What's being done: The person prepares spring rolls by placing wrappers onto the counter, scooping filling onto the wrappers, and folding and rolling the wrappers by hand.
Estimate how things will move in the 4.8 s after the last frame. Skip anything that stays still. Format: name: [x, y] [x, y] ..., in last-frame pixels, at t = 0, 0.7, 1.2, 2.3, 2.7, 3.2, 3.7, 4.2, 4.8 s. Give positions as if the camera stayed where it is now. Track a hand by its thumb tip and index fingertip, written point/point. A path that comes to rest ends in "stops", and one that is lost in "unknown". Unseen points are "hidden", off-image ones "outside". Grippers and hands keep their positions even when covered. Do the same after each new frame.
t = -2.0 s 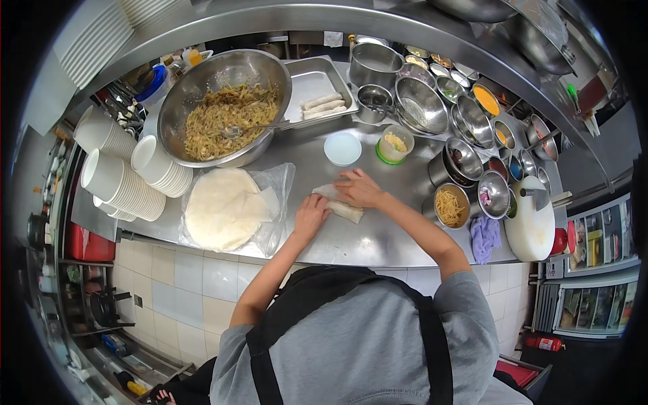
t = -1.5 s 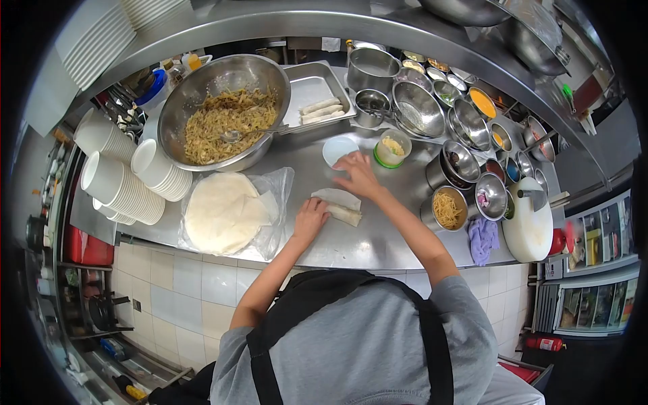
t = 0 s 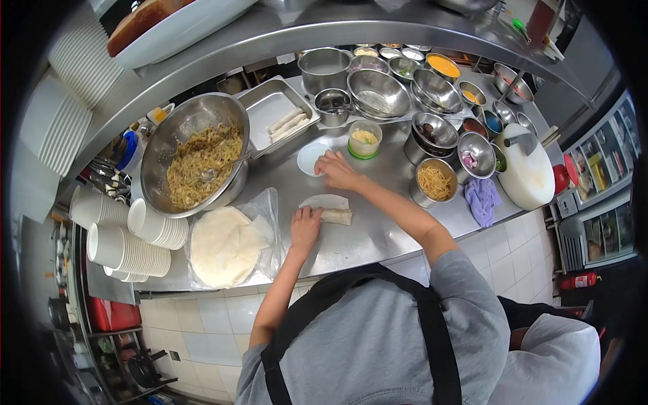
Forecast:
left hand: [319, 222]/[321, 209] [318, 221]/[320, 209] [320, 221]/[322, 210] [319, 219]/[318, 210] [319, 213]/[319, 201] [311, 214]/[314, 203] [312, 206]/[314, 200] [314, 200]/[314, 197] [318, 204]/[324, 197]
right hand: [322, 180]/[318, 175] [332, 211]/[325, 203] [328, 175]/[321, 173] [348, 222]/[344, 206] [345, 221]/[343, 212] [344, 216]/[343, 208] [339, 209]/[343, 201] [338, 206]/[344, 206] [343, 202]/[339, 188]

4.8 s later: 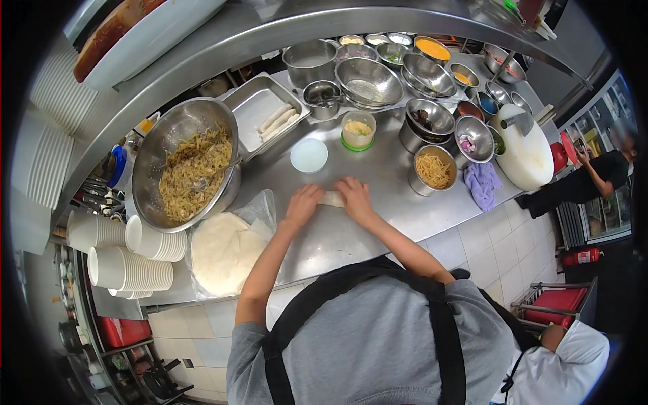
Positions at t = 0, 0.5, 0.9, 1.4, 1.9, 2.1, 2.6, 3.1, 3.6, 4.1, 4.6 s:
rolled spring roll: [329, 198] [326, 194] [332, 216] [327, 201] [328, 199] [337, 197] [316, 169] [295, 145] [279, 127] [267, 112] [267, 112]
left hand: [316, 202]/[321, 194] [318, 202]/[326, 186] [323, 224]/[328, 210] [318, 209]/[321, 192] [316, 208]/[321, 190] [325, 208]/[330, 188] [310, 174]/[317, 169] [265, 134]/[262, 131] [272, 131]/[270, 127] [309, 200]/[314, 187] [236, 266]/[224, 257]
right hand: [342, 197]/[336, 184] [340, 203]/[332, 187] [346, 219]/[337, 204] [342, 209]/[332, 195] [341, 220]/[333, 206] [382, 202]/[382, 189] [394, 203]/[394, 187] [399, 203]/[401, 186] [396, 210]/[397, 195] [350, 200]/[343, 182] [251, 246]/[237, 234]

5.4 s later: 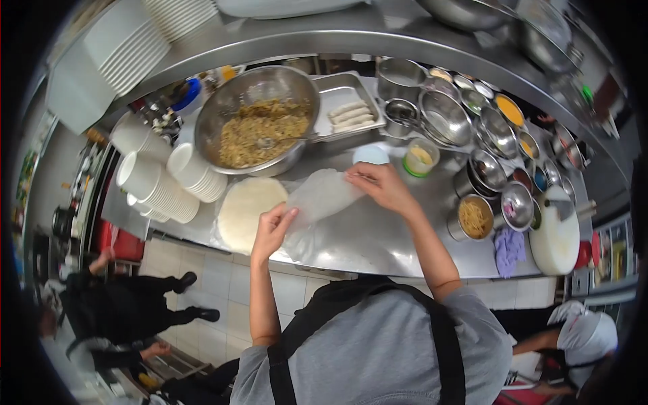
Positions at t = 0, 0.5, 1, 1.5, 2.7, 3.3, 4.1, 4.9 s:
thin round spring roll wrapper: [322, 195] [376, 232] [368, 226] stops
metal spoon: [281, 142] [281, 142] [281, 142] [281, 142] [280, 106] [269, 121] [274, 132] [274, 123]
left hand: [297, 212]/[300, 210] [344, 215]/[344, 213] [333, 210]/[333, 200] [339, 216]/[345, 209] [242, 170]/[217, 170] [248, 170]/[222, 172] [252, 169]/[226, 174] [252, 165]/[222, 155]
right hand: [349, 178]/[348, 174] [395, 204]/[396, 195] [387, 198]/[393, 187] [395, 216]/[393, 208] [284, 95]/[284, 96] [284, 121]/[282, 120] [282, 134]/[282, 132] [289, 125]/[281, 125]

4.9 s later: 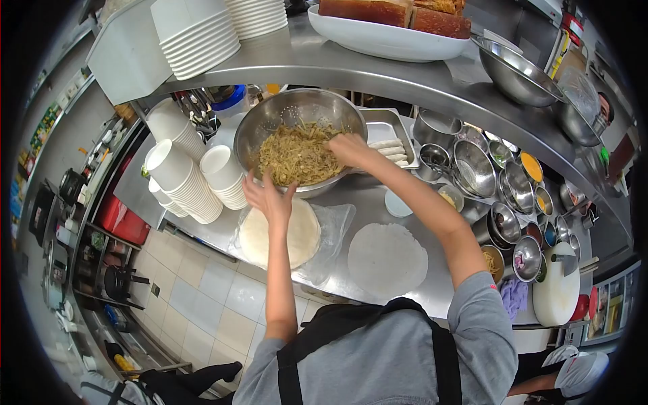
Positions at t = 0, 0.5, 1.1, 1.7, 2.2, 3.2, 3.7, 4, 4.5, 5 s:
metal spoon: [322, 148] [321, 154] [328, 140] [405, 247] [400, 259] [412, 262] [402, 274] [410, 265] [413, 265] [403, 251]
portion of shredded vegetable filling: hidden hidden hidden [384, 250] [386, 269] stops
left hand: [295, 185]/[267, 168] [294, 164]/[285, 158] [296, 136]/[289, 130] [372, 251]/[369, 246] [382, 269]/[393, 256] [370, 277]/[377, 259] [371, 275]/[379, 263] [377, 281]/[382, 259] [373, 276]/[377, 257] [369, 268]/[370, 257]
right hand: [337, 154]/[329, 151] [337, 154]/[334, 150] [343, 139]/[341, 138] [420, 247]/[418, 246] [411, 256]/[413, 257] [433, 270]/[430, 266] [421, 275]/[418, 273] [429, 269]/[427, 268] [432, 275]/[431, 274] [427, 261]/[428, 259]

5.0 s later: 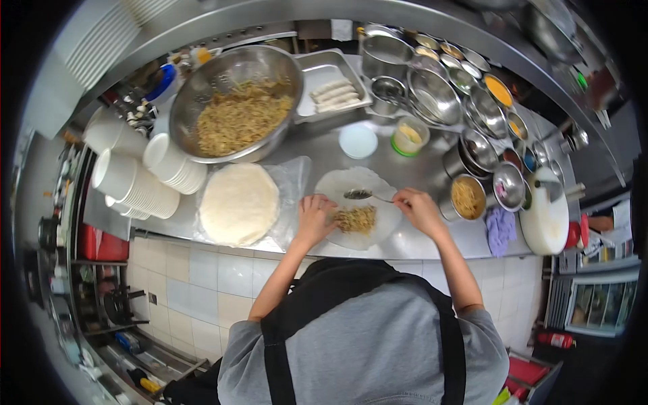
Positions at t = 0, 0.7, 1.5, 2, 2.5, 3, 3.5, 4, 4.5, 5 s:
metal spoon: [369, 195] [262, 98] [269, 99] [275, 98] [387, 205] [385, 210] [270, 104] [270, 117] stops
portion of shredded vegetable filling: [354, 220] [354, 220] [354, 220] [354, 220] [354, 220] [368, 222] [357, 220] stops
left hand: [336, 221]/[335, 209] [251, 132]/[244, 123] [245, 129]/[240, 118] [244, 106]/[240, 101] [360, 209]/[359, 201] [365, 226]/[374, 218] [339, 206]/[343, 198] [332, 220]/[335, 214] [346, 224]/[346, 209] [347, 228]/[349, 211]
right hand: [397, 202]/[397, 200] [279, 96]/[279, 96] [286, 105]/[285, 104] [296, 96]/[292, 96] [406, 206]/[404, 207] [406, 214]/[405, 213] [299, 111]/[293, 105] [324, 140]/[322, 137] [368, 228]/[370, 215] [370, 229]/[370, 210]

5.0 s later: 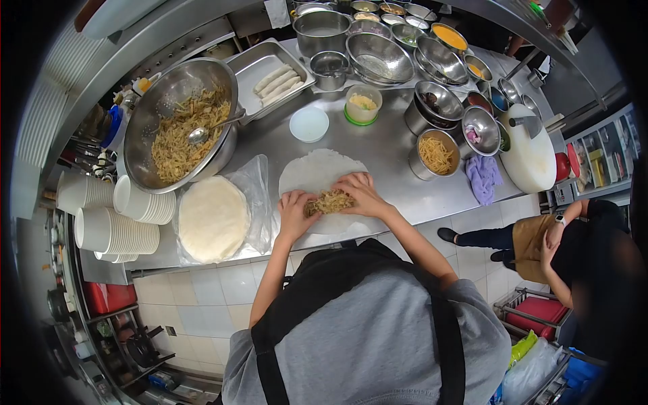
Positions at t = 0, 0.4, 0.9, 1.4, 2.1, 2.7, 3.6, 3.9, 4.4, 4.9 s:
thin round spring roll wrapper: [324, 190] [324, 190] [324, 190] [324, 190] [322, 190] [325, 189] [323, 178] [324, 176] [324, 180] [324, 182]
left hand: [318, 215]/[315, 198] [311, 215]/[307, 199] [317, 219]/[313, 198] [326, 217]/[321, 194] [329, 234]/[329, 216] [328, 221]/[324, 213] [316, 190]/[311, 186] [314, 188]/[309, 179] [323, 206]/[321, 185] [324, 205]/[323, 190]
right hand: [341, 210]/[336, 191] [342, 209]/[338, 193] [344, 213]/[337, 189] [336, 215]/[326, 194] [347, 214]/[339, 192] [346, 220]/[339, 208] [336, 185]/[335, 175] [333, 205]/[325, 190] [332, 201]/[326, 185] [334, 202]/[330, 189]

